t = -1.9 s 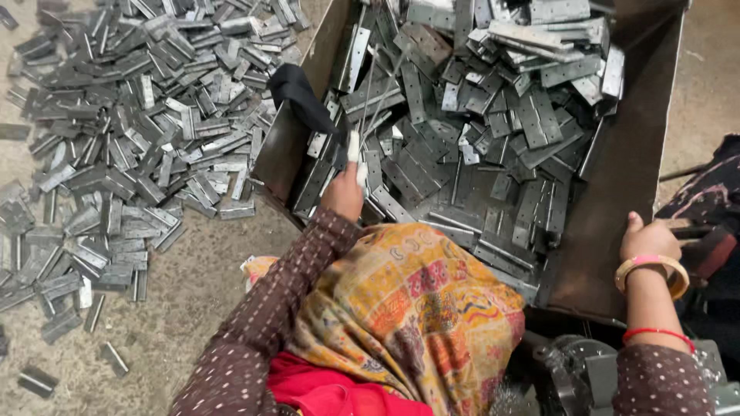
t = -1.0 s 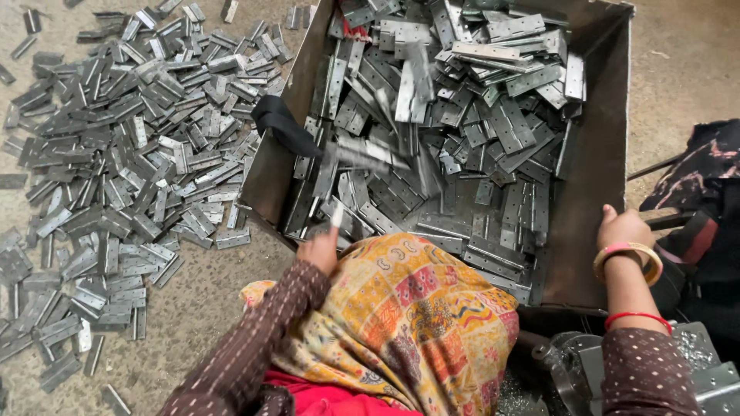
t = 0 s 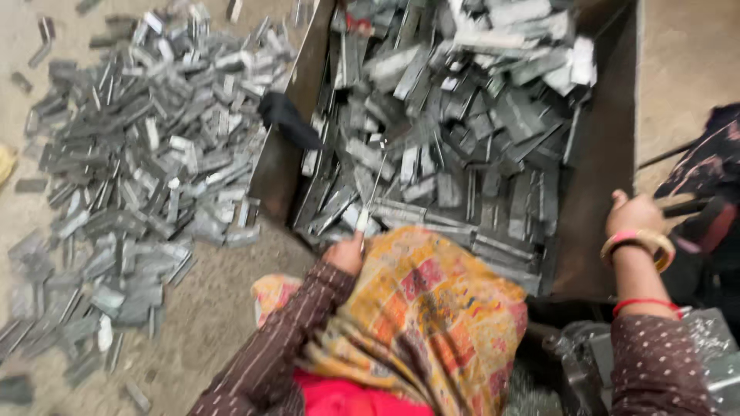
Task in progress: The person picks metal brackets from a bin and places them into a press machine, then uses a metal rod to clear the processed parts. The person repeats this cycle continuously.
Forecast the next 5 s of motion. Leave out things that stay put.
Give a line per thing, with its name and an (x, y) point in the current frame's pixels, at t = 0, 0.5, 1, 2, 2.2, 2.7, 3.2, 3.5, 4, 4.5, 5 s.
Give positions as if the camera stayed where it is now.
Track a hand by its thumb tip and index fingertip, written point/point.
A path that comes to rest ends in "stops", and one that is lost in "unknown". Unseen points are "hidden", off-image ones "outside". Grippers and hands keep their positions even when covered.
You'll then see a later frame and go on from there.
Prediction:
bent metal wire rod: (370, 185) (365, 68) (354, 179) (338, 178) (381, 184) (419, 219) (346, 209) (440, 197) (435, 192) (405, 183) (530, 198)
left hand: (361, 242)/(359, 232) (360, 132)/(353, 131) (338, 234)/(341, 220) (337, 228)/(332, 213) (394, 242)/(389, 227) (277, 182)/(269, 152) (275, 189)/(276, 176) (274, 192)/(272, 179) (270, 199)/(268, 189) stops
right hand: (616, 189)/(632, 209) (615, 201)/(633, 220) (617, 200)/(636, 218) (628, 192)/(671, 195) (506, 222)/(515, 208) (426, 231)/(433, 222) (366, 213)/(372, 210) (460, 208)/(471, 207) (455, 203)/(467, 202) (427, 192)/(438, 191) (552, 220)/(564, 223)

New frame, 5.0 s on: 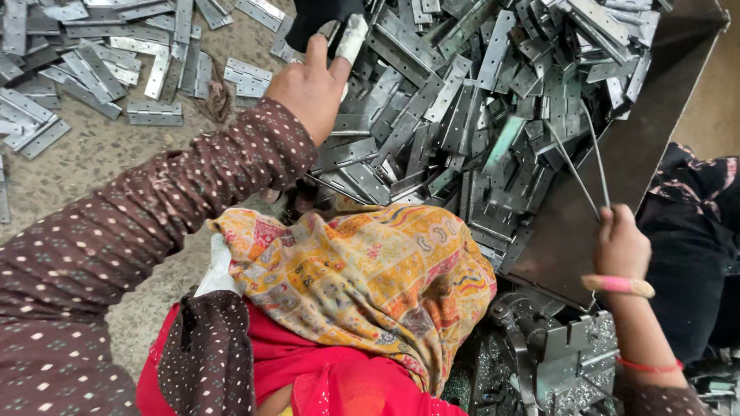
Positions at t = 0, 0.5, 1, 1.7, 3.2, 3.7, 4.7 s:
bent metal wire rod: (590, 179) (452, 78) (556, 212) (484, 152) (451, 161) (446, 166) (416, 148)
left hand: (330, 84)/(333, 67) (322, 91)/(330, 69) (330, 84)/(333, 72) (330, 89)/(342, 58) (333, 65)/(346, 32) (329, 61)/(343, 28) (326, 75)/(338, 39)
right hand: (605, 208)/(608, 212) (464, 99)/(473, 103) (561, 244)/(565, 248) (500, 179)/(508, 184) (472, 180)/(467, 168) (466, 173)/(477, 176) (434, 153)/(439, 151)

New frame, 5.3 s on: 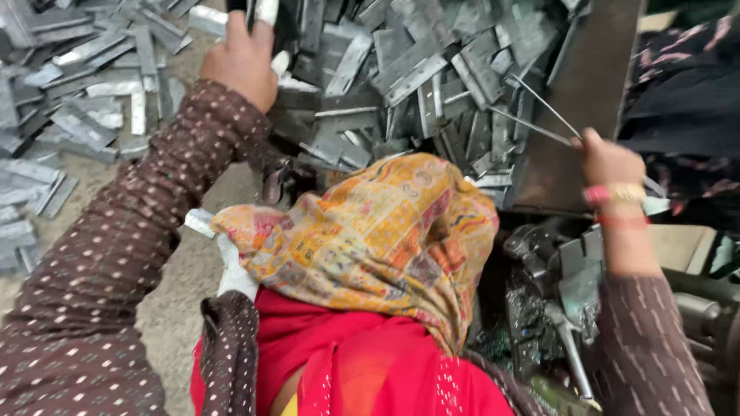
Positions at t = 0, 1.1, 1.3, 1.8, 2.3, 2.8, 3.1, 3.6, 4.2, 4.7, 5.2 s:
bent metal wire rod: (553, 125) (535, 133) (586, 139) (482, 149) (723, 129) outside outside outside hidden hidden hidden
left hand: (267, 65)/(265, 27) (268, 75)/(262, 38) (272, 74)/(261, 33) (266, 68)/(257, 26) (282, 56)/(263, 6) (284, 42)/outside (284, 37)/outside (274, 38)/outside (281, 30)/outside (306, 11)/outside (450, 115)/(469, 117)
right hand: (572, 145)/(587, 151) (546, 161)/(557, 167) (591, 171)/(600, 181) (484, 149)/(488, 150) (697, 159)/(706, 170) outside outside outside (667, 34)/(672, 35) (454, 237)/(469, 213) (443, 283)/(446, 264)

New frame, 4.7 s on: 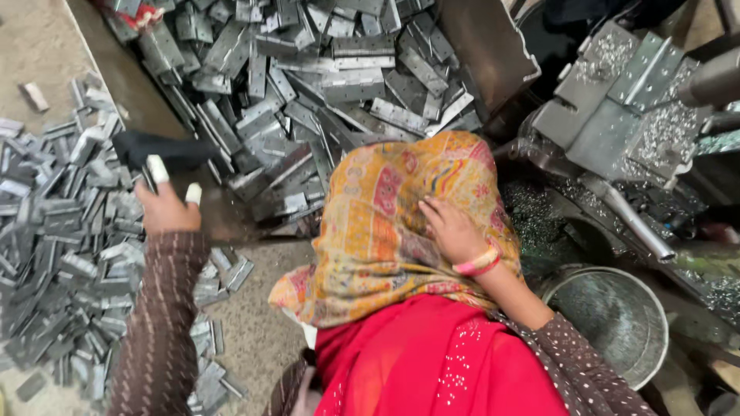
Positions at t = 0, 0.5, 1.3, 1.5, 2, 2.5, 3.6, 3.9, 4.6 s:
steel hinge bracket: hidden hidden (454, 127) (570, 130) (564, 155) (642, 114) stops
steel hinge bracket: hidden hidden hidden hidden hidden (474, 149) (445, 114) (437, 107) (523, 178)
machine lever handle: (624, 214) (624, 214) (624, 214) (624, 214) (604, 240) (595, 235) stops
left hand: (194, 196)/(153, 171) (341, 151)/(356, 138) (435, 157)/(443, 137) (545, 158)/(542, 138) (530, 181)/(548, 166) (465, 176)/(475, 161) (426, 124)/(412, 97) (414, 106)/(399, 85) (490, 160)/(510, 144)
right hand: (431, 227)/(422, 201) (450, 274)/(437, 257) (701, 300)/(714, 287) (669, 274)/(691, 257) (597, 265)/(616, 268) (589, 258)/(608, 270) (590, 250)/(612, 261) (590, 247)/(612, 256) (593, 245)/(610, 250)

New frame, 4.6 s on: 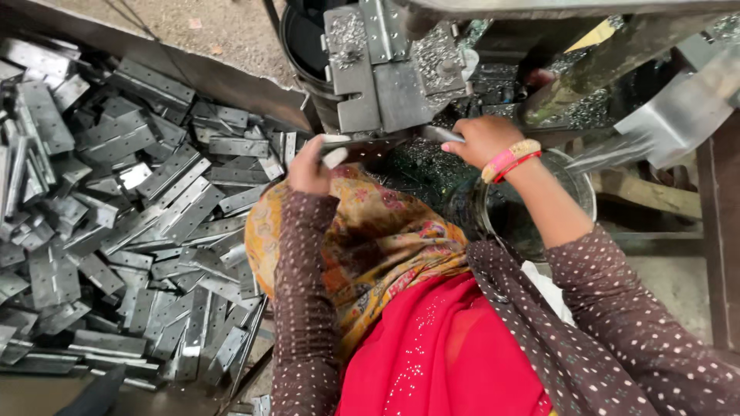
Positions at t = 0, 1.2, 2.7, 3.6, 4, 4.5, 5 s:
steel hinge bracket: (353, 146) (396, 112) (397, 73) (389, 69) (392, 63) (385, 51) (387, 53)
machine lever handle: (442, 135) (440, 134) (445, 170) (437, 179) (437, 174) stops
left hand: (320, 154)/(319, 133) (404, 140)/(409, 121) (401, 134)/(391, 130) (397, 113)/(387, 109) (399, 115)/(388, 111) (396, 96)/(391, 90) (398, 104)/(393, 97)
right hand: (443, 145)/(459, 137) (441, 146)/(464, 139) (450, 192)/(464, 190) (443, 196)/(459, 193) (444, 192)/(456, 186) stops

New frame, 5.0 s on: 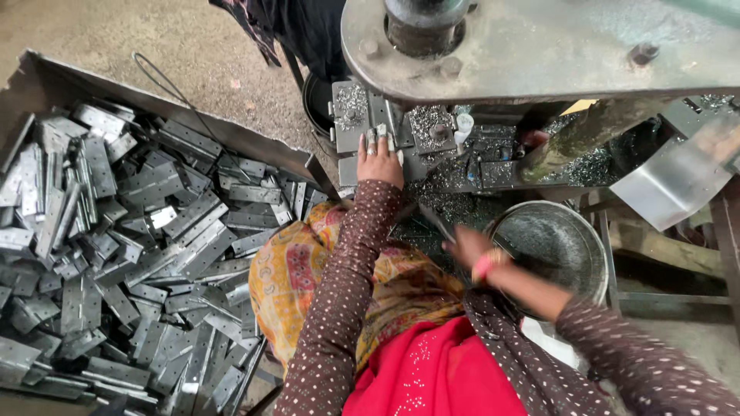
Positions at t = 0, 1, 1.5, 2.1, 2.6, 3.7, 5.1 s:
steel hinge bracket: (385, 118) (384, 111) (403, 160) (387, 149) (395, 153) (388, 133) (375, 123)
machine lever handle: (435, 222) (437, 220) (441, 208) (440, 206) (441, 212) (438, 220) (444, 217)
left hand: (394, 161)/(391, 154) (389, 140)/(385, 138) (406, 211)/(402, 206) (394, 165)/(390, 159) (407, 184)/(394, 177) (397, 174)/(390, 166) (385, 151)/(387, 141)
right hand: (443, 245)/(453, 235) (442, 240)/(455, 230) (444, 222)/(459, 214) (441, 227)/(454, 219) (442, 229)/(459, 219) (446, 243)/(459, 234) (451, 239)/(465, 226)

